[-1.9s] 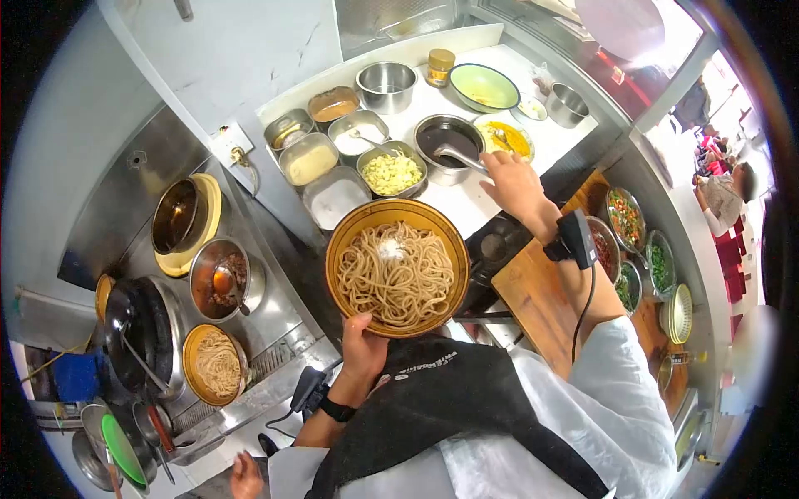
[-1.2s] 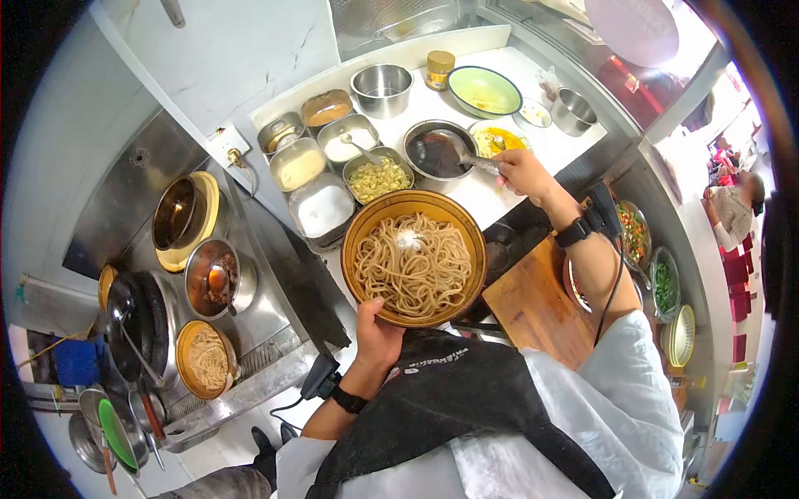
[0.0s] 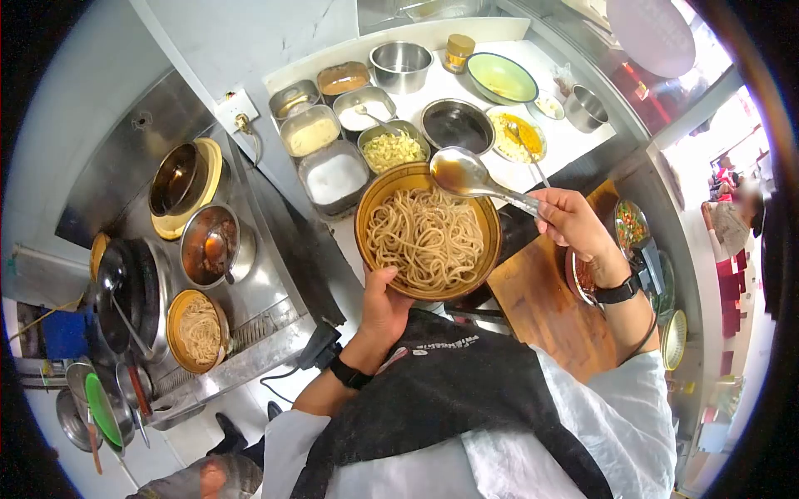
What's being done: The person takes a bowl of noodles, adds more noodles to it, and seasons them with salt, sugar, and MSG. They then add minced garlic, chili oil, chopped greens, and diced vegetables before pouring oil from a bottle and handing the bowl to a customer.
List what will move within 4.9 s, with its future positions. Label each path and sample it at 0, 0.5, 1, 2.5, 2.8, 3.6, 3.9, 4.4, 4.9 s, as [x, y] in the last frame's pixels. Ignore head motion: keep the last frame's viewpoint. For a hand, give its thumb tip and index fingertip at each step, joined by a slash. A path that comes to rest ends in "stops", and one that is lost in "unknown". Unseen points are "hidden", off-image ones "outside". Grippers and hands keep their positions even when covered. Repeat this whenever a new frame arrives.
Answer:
brown bowl of noodles: [428, 231] [431, 233] [428, 231] [432, 232] [469, 232] [518, 203] stops
steel sauce ladle: [489, 187] [484, 142] [480, 150] [497, 138] stops
small steel garlic spoon: [527, 150] [527, 150] [527, 150] [538, 132] [529, 146] [558, 162] [559, 143] [534, 148] [562, 174]
left hand: [392, 269]/[397, 241] [393, 273]/[405, 242] [385, 268]/[396, 242] [395, 274]/[399, 242] [433, 270]/[436, 241] [492, 229]/[492, 211] [491, 230]/[489, 212] unknown
right hand: [540, 204]/[525, 203] [521, 165]/[509, 154] [504, 148]/[501, 146] [554, 148]/[548, 143] [546, 158]/[539, 157] [590, 188]/[584, 174] [580, 170]/[575, 160] [555, 160]/[546, 157] [594, 198]/[587, 185]

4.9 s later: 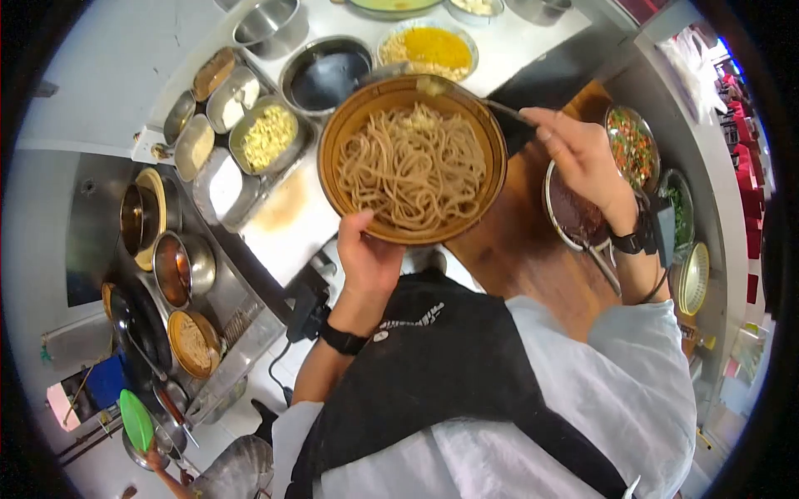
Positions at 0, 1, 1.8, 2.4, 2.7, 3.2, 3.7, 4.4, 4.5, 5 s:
brown bowl of noodles: [412, 160] [305, 275] [283, 268] [427, 278] [491, 274] hidden hidden [507, 258] [509, 260] [517, 253]
small steel garlic spoon: [474, 100] hidden [454, 74] stops
large steel chili oil ladle: [599, 262] hidden hidden hidden [593, 253] [614, 220] [595, 228] [580, 225] stops
left hand: [368, 212]/[377, 180] [292, 340]/[290, 296] [267, 325]/[273, 284] [367, 314]/[392, 271] [441, 304]/[455, 269] unknown
right hand: [541, 127]/[526, 108] [264, 151]/[250, 141] [226, 164]/[228, 149] [537, 298]/[543, 279] [604, 269]/[605, 264] [619, 251]/[619, 235] [600, 261]/[604, 245] [589, 257]/[589, 244] [588, 254]/[588, 241] [595, 259]/[594, 245]

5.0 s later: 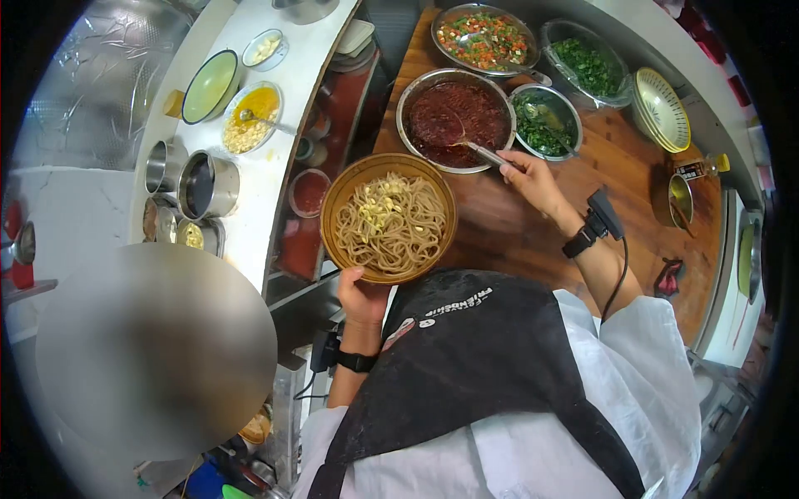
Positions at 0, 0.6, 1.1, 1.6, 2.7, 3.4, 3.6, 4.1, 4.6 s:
brown bowl of noodles: [388, 218] [406, 159] [404, 167] [374, 185] [409, 229] [542, 244] [546, 237] [538, 225] [539, 225]
large steel chili oil ladle: [469, 145] [484, 103] [511, 108] [496, 111] [491, 143] stops
long thin steel spoon: [554, 132] [554, 132] [554, 132] [554, 132] [554, 132] [569, 129] [562, 127] [572, 116] [543, 128]
left hand: [361, 270]/[366, 233] [370, 212]/[377, 167] [363, 221]/[373, 170] [315, 235]/[336, 192] [347, 272]/[375, 229] [517, 285]/[511, 250] [522, 276]/[519, 244] [514, 259]/[511, 233] [514, 257]/[509, 231]
right hand: [502, 167]/[496, 155] [568, 168]/[548, 136] [576, 204]/[569, 171] [538, 149]/[535, 135] [603, 169]/[609, 160] [610, 146]/[600, 137] [597, 153]/[590, 141] [603, 149]/[593, 129] [565, 136]/[557, 128]

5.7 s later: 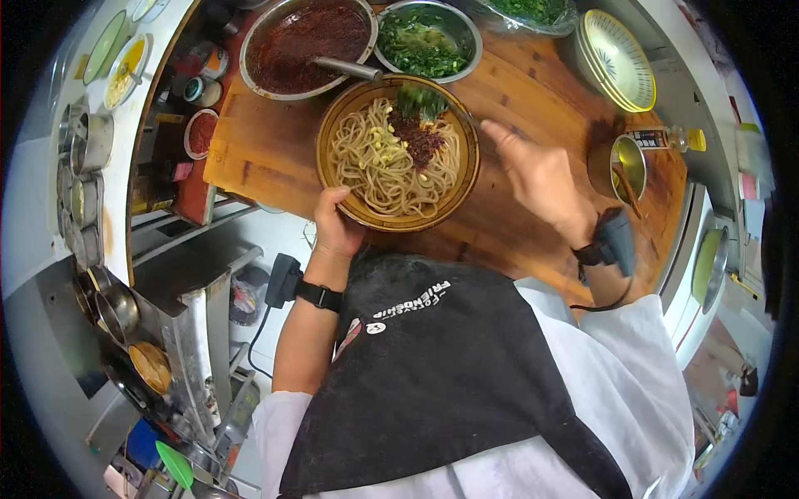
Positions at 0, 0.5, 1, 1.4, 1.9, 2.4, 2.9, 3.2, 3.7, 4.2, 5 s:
long thin steel spoon: [452, 110] [456, 58] [469, 62] stops
handful of chopped green herbs: hidden hidden hidden hidden [500, 10] [508, 4] [517, 25] [429, 162] stops
right hand: [509, 153]/[495, 118] [497, 73]/[492, 61] [517, 22]/outside [515, 15]/[511, 2] [500, 11]/outside outside [522, 16]/outside [456, 156]/[429, 132] [430, 31]/[431, 26] outside outside

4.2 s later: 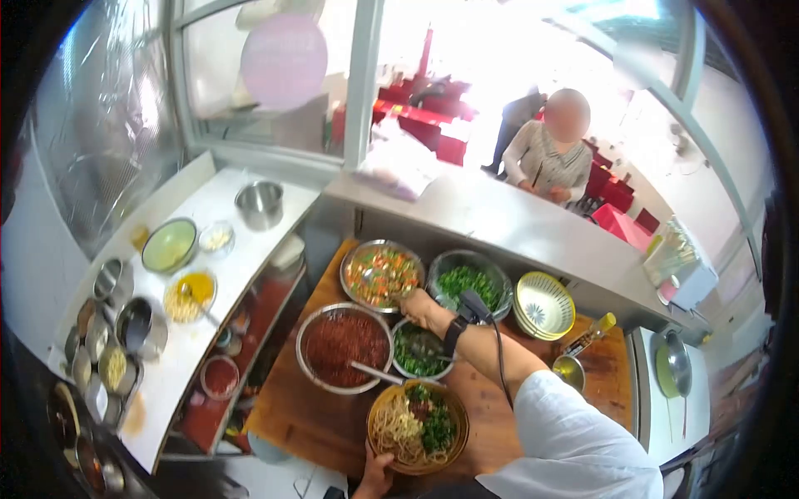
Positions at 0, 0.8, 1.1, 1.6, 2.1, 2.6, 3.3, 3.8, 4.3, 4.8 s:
steel vegetable serving spoon: [397, 292] [402, 290] [391, 294] [407, 294] [449, 330] [462, 402] [416, 303] [412, 305] stops
oil bottle with yellow cap: [589, 337] [589, 337] [589, 337] [589, 337] [589, 337] [589, 337] [589, 337] [589, 337] [588, 333] [529, 403]
left hand: [391, 456]/[383, 430] [391, 456]/[381, 428] [391, 458]/[384, 429] [387, 454]/[392, 436] [389, 452]/[392, 433] [391, 454]/[393, 431] [391, 456]/[394, 433] [396, 456]/[399, 432] [392, 455]/[392, 435] [448, 454]/[444, 434]
right hand: [399, 304]/[401, 299] [413, 295]/[414, 299] [409, 298]/[403, 302] [429, 301]/[423, 304] [487, 348]/[479, 351] [517, 439]/[505, 428] [440, 314]/[440, 319] [525, 384]/[529, 373] [582, 327]/[590, 323] [530, 417]/[536, 395]

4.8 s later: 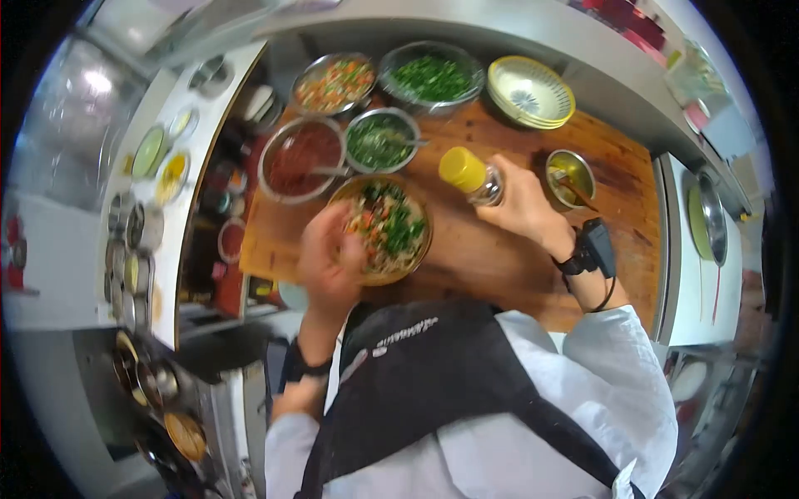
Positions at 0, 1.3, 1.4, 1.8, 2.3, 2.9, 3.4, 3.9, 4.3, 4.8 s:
brown bowl of noodles: [382, 230] [382, 230] [382, 230] [374, 228] [374, 231] outside outside outside hidden hidden
oil bottle with yellow cap: [484, 185] [455, 228] [451, 232] [449, 244] [444, 238] [553, 212] [561, 206] [545, 164] [538, 169] [538, 169]
left hand: [350, 239]/[337, 211] [326, 292]/[329, 283] [327, 290]/[330, 280] [337, 267]/[339, 251] [357, 280]/[356, 251] [408, 28]/[410, 15] outside [315, 178]/[317, 159] [221, 435]/[221, 430] [192, 436]/[194, 431]
right hand: [483, 202]/[488, 171] [441, 223]/[435, 208] [437, 227]/[431, 211] [443, 244]/[438, 222] [429, 238]/[445, 207] [528, 215]/[545, 202] [535, 216]/[549, 195] [520, 176]/[529, 166] [479, 235]/[477, 232] [304, 330]/[304, 332]

